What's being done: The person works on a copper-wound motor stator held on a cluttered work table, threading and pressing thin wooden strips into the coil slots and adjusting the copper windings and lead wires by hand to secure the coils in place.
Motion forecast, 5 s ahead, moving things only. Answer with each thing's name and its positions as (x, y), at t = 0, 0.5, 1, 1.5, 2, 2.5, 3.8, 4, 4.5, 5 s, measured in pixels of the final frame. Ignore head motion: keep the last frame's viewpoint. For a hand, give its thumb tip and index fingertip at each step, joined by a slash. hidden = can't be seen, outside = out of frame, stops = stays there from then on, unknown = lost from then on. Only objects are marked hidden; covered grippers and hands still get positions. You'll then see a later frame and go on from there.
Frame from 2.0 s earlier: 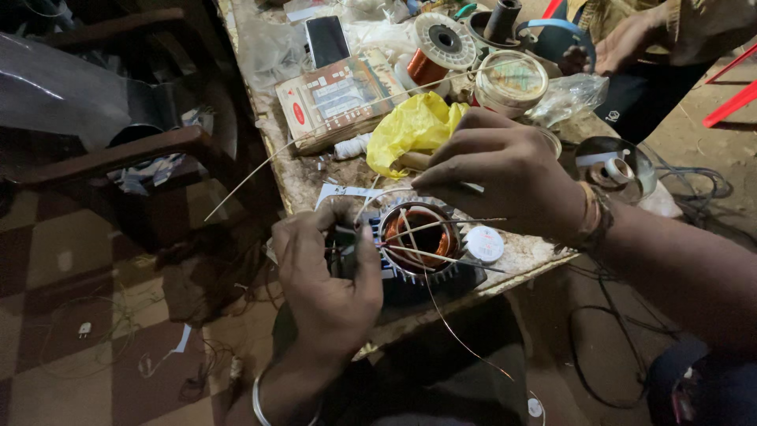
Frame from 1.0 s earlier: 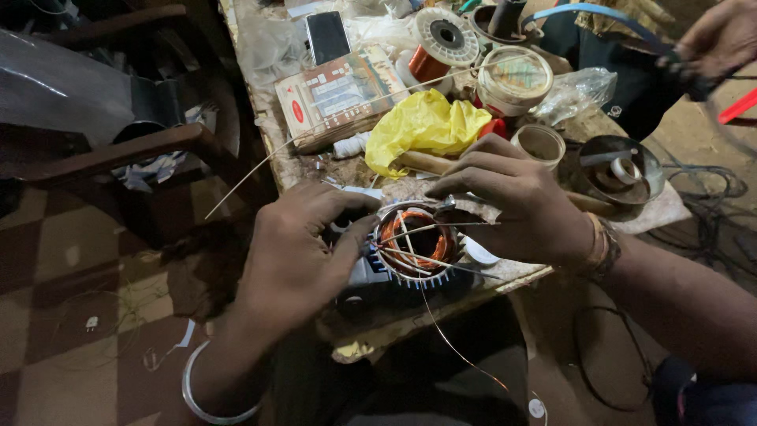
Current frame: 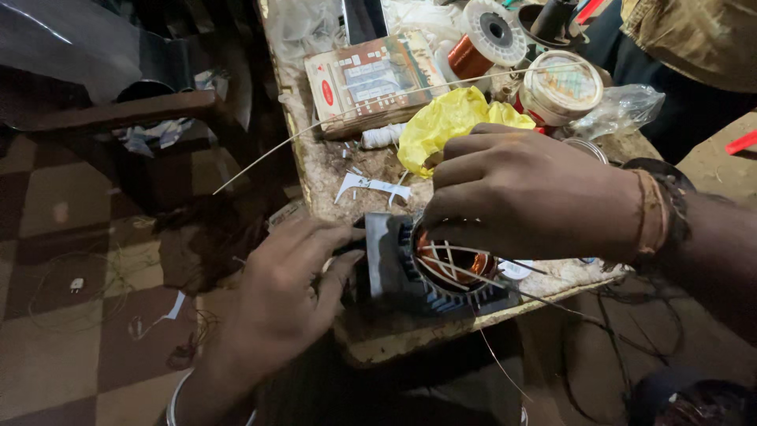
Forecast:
copper-wound motor stator in finned housing with lead wires: (428, 263) (418, 262) (406, 261) (392, 258) (392, 253) (397, 250) (398, 259) (402, 262) stops
left hand: (355, 264)/(355, 236) (359, 264)/(360, 243) (332, 251)/(326, 233) (314, 256)/(307, 248) (313, 258)/(316, 254) (352, 269)/(337, 251) (339, 270)/(349, 251) (341, 270)/(350, 253) (336, 270)/(345, 253) (325, 270)/(332, 256)
right hand: (437, 250)/(427, 225) (430, 257)/(433, 242) (455, 273)/(443, 252) (445, 277)/(437, 257) (430, 271)/(429, 250) (442, 273)/(440, 251) (435, 250)/(439, 237) (450, 246)/(443, 235) (454, 247)/(428, 227) (446, 237)/(429, 224)

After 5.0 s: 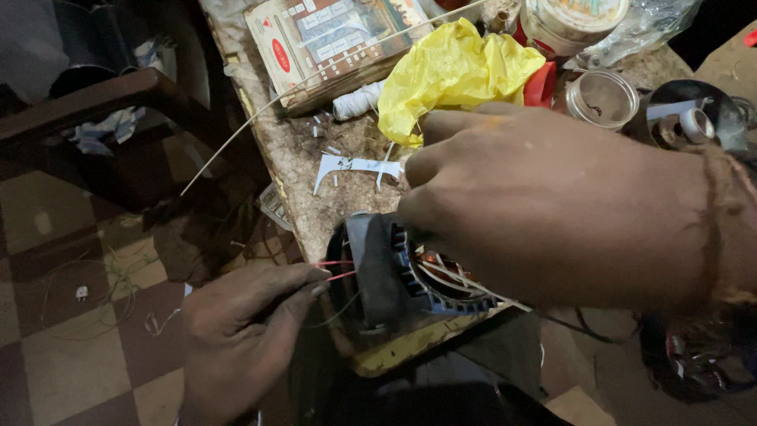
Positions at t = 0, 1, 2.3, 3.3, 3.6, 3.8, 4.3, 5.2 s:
copper-wound motor stator in finned housing with lead wires: (402, 272) (405, 268) (468, 257) (468, 258) (469, 254) (468, 260) (462, 255) (467, 246)
left hand: (311, 287)/(317, 269) (345, 286)/(345, 263) (455, 228)/(444, 196) (456, 203)/(446, 180) (459, 210)/(454, 189) (459, 211)/(462, 191) (447, 204)/(437, 192) (432, 201)/(425, 169)
right hand: (450, 237)/(427, 222) (474, 244)/(443, 223) (487, 185)/(484, 166) (490, 183)/(488, 170) (493, 190)/(496, 178) (503, 193)/(512, 179) outside (475, 136)/(464, 128)

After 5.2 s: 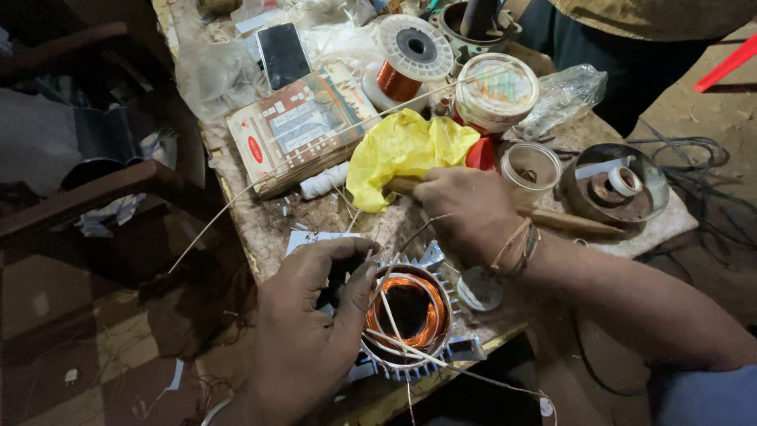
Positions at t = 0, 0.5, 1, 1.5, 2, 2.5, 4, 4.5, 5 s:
short thin white insulating sleeve: hidden (412, 193) (423, 196) (433, 194) (416, 226) (414, 239) (426, 229) (423, 230) (420, 237)
left hand: (369, 275)/(362, 246) (371, 274)/(367, 249) (381, 272)/(378, 256) (387, 278)/(383, 253) (391, 277)/(390, 256) (393, 280)/(392, 261) (404, 260)/(397, 236) stops
right hand: (426, 206)/(417, 198) (424, 199)/(426, 185) (443, 188)/(438, 177) (458, 210)/(445, 207) (421, 253)/(425, 237) (425, 248)/(432, 245) (435, 233)/(441, 214) (431, 234)/(440, 215) (423, 238)/(432, 220)

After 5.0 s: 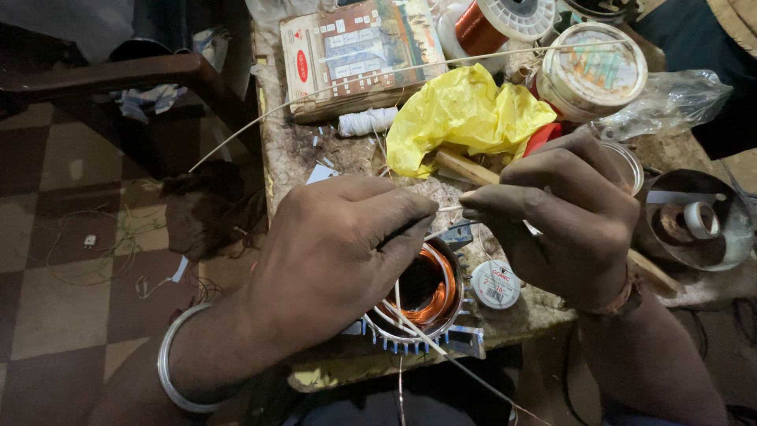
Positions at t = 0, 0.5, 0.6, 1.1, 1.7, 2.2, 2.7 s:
short thin white insulating sleeve: (454, 208) (448, 207) (443, 212) (433, 221) (433, 222) (427, 229) (422, 223)
left hand: (429, 233)/(430, 206) (415, 241)/(402, 207) (413, 237)/(401, 215) (411, 242)/(408, 224) (411, 244)/(406, 223) (413, 247)/(411, 225) (413, 247)/(405, 217)
right hand: (457, 211)/(474, 194) (456, 211)/(467, 191) (453, 216)/(464, 197) (442, 225)/(449, 204) (437, 227)/(446, 203) (426, 236)/(441, 212) (431, 233)/(437, 205)

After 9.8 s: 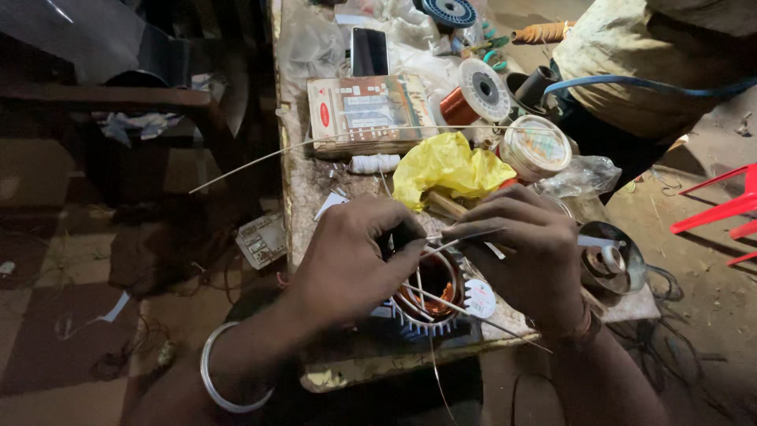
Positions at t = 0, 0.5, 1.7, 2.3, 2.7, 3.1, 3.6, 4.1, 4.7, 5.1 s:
right hand: (454, 244)/(453, 231) (443, 249)/(447, 229) (442, 235)/(438, 227) (454, 235)/(456, 222) (447, 230)/(453, 225) (438, 243)/(447, 234) (455, 244)/(457, 232) (453, 246)/(457, 234) (459, 249)/(464, 233) (460, 248)/(463, 235)

